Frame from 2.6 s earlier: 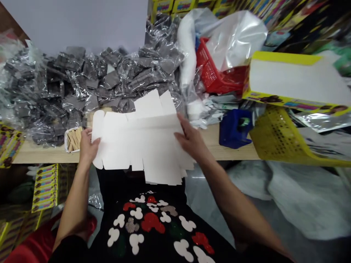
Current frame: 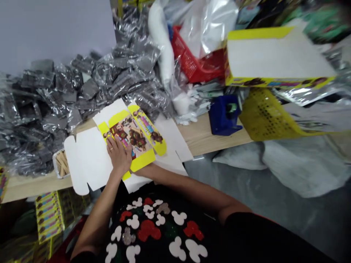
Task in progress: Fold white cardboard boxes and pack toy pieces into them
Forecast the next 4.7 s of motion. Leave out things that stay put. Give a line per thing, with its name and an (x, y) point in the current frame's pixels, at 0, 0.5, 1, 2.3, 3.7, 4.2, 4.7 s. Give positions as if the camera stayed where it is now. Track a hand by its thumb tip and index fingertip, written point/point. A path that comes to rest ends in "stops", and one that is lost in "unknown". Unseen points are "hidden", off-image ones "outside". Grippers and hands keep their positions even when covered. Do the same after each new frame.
yellow printed cardboard box with white inside: (132, 137) (129, 132) hidden (88, 141) hidden (81, 120) (119, 137)
left hand: (129, 142)/(116, 134) (140, 174)/(120, 151) unknown

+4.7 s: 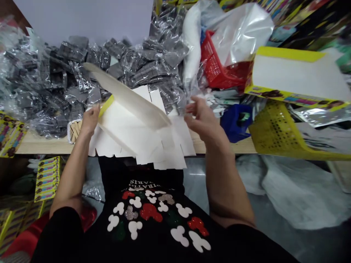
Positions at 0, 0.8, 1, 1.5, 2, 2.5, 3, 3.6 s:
yellow printed cardboard box with white inside: (131, 121) (111, 120) (116, 118) (122, 118) (121, 119) (130, 94) (134, 117) (132, 121)
right hand: (181, 115)/(185, 95) (127, 132)/(122, 108) (120, 116)/(122, 108) (151, 144)/(142, 145) (124, 142)/(119, 140) (129, 132)/(121, 129) (153, 134)/(145, 134) (154, 133)/(142, 132)

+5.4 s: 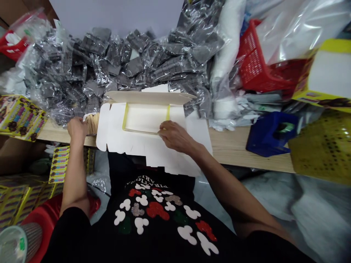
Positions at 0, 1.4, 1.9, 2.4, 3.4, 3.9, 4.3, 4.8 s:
yellow printed cardboard box with white inside: (147, 115) (158, 113) (162, 117) (165, 117) (156, 122) (152, 124) stops
silver foil packet: hidden hidden outside (301, 135) (164, 125) (156, 128) (160, 126) (160, 126)
clear bag of dark toy pieces: hidden hidden hidden hidden hidden (62, 115) (62, 104) (61, 66)

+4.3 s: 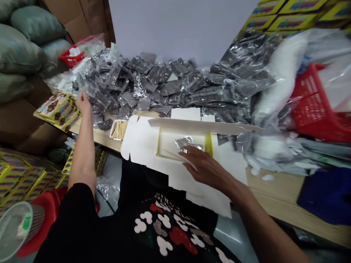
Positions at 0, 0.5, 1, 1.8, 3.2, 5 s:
yellow printed cardboard box with white inside: (184, 140) (184, 140) (184, 140) (184, 140) (184, 140) (194, 137)
clear bag of dark toy pieces: (103, 104) (126, 76) (171, 44) (189, 70) (245, 57) hidden
right hand: (186, 161)/(178, 154) (148, 109)/(148, 75) (181, 57)/(175, 45) (220, 64)/(210, 58) (206, 27)/(226, 29) unknown

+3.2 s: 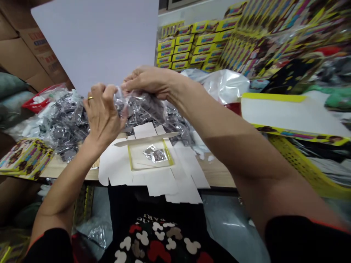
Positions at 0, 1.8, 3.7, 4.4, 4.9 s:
clear bag of dark toy pieces: (144, 104) hidden (137, 155) (138, 159) (135, 150)
left hand: (133, 114)/(120, 92) (132, 164)/(131, 159) (141, 161)/(138, 161) (136, 154)/(141, 153) (151, 158)/(156, 155)

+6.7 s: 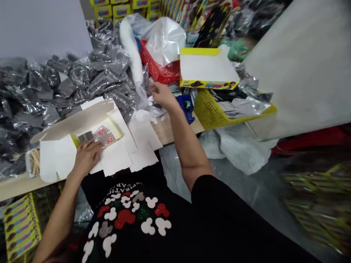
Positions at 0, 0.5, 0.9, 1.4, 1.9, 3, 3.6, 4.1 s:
small stack of white paper cups: (143, 116) (142, 127) (144, 127) (145, 128) (145, 130) (63, 159) (102, 132) (99, 131)
small pale gray sachet: hidden hidden hidden hidden hidden hidden (166, 90) (157, 85)
left hand: (101, 150)/(104, 146) (144, 139)/(144, 129) (142, 134)/(140, 117) (147, 135)/(140, 115) (147, 139)/(140, 120) (75, 158)/(60, 152) (103, 136)/(99, 135) (95, 135)/(96, 133)
right hand: (149, 95)/(146, 87) (145, 124)/(140, 122) (145, 134)/(139, 122) (146, 133)/(140, 125) (143, 134)/(140, 128) (162, 119)/(165, 111) (164, 98)/(163, 93) (164, 87)/(165, 89)

